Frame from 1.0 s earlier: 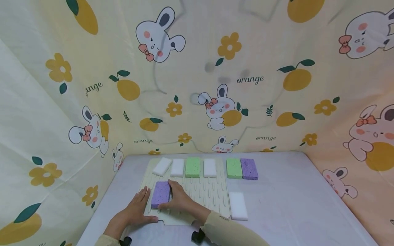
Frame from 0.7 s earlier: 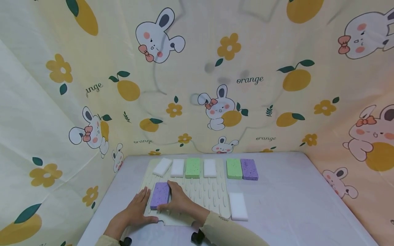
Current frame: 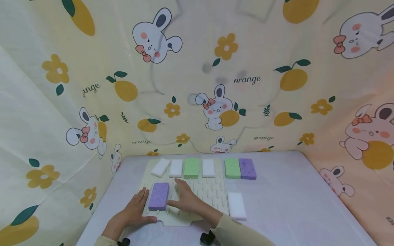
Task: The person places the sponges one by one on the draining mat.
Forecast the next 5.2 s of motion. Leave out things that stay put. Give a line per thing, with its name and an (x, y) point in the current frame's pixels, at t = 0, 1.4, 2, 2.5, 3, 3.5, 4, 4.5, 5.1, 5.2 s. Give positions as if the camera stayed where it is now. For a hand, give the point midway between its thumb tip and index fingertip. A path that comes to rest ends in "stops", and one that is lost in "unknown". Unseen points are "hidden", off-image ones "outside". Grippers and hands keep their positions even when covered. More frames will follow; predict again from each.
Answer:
white sponge: (236, 205) (236, 205) (236, 205) (236, 205) (237, 205) (236, 203) (232, 197) (225, 194) (216, 192) (214, 192)
right hand: (175, 189) (232, 189) (244, 200) (244, 204) (243, 204) (243, 202) (240, 198) (233, 195) (224, 192) (222, 192)

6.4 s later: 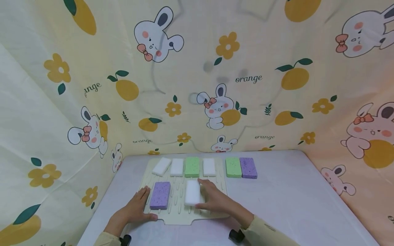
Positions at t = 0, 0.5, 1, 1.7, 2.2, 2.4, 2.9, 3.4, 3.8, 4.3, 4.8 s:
white sponge: (193, 193) (185, 194) (180, 195) stops
right hand: (200, 192) (193, 193) (188, 194) (186, 195) (186, 194) (187, 194) (190, 194) (198, 192) (204, 190) (213, 187) (221, 185)

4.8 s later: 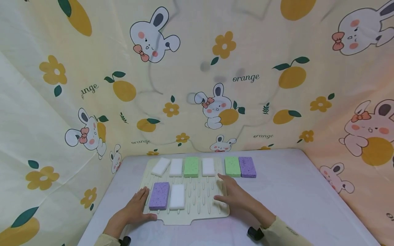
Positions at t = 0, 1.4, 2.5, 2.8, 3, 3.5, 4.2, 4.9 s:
right hand: (220, 185) (244, 172) (256, 164) (254, 164) (253, 164) (251, 166) (251, 166) (255, 165)

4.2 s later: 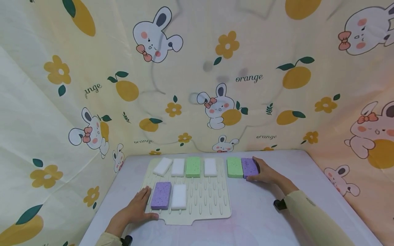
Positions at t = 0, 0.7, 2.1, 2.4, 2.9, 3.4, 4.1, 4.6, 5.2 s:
purple sponge: (250, 168) (253, 168) (245, 173) (241, 175) (235, 177) (230, 180) (221, 185) (214, 188) (206, 190)

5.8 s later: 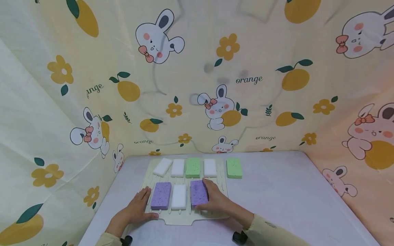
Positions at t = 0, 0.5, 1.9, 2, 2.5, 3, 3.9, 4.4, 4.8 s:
right hand: (203, 192) (201, 192) (217, 182) (219, 181) (225, 176) (231, 171) (239, 167) stops

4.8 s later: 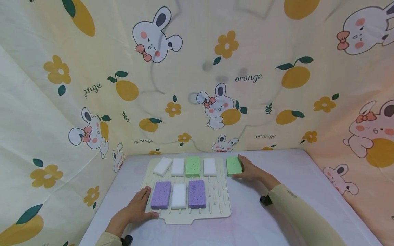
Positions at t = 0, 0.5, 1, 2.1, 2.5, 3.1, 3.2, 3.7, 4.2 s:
green sponge: (235, 166) (234, 166) (235, 169) (229, 181) (224, 185) (219, 191) stops
right hand: (239, 165) (239, 165) (240, 167) (234, 178) (229, 183) (224, 189) (223, 189) (222, 191) (231, 185)

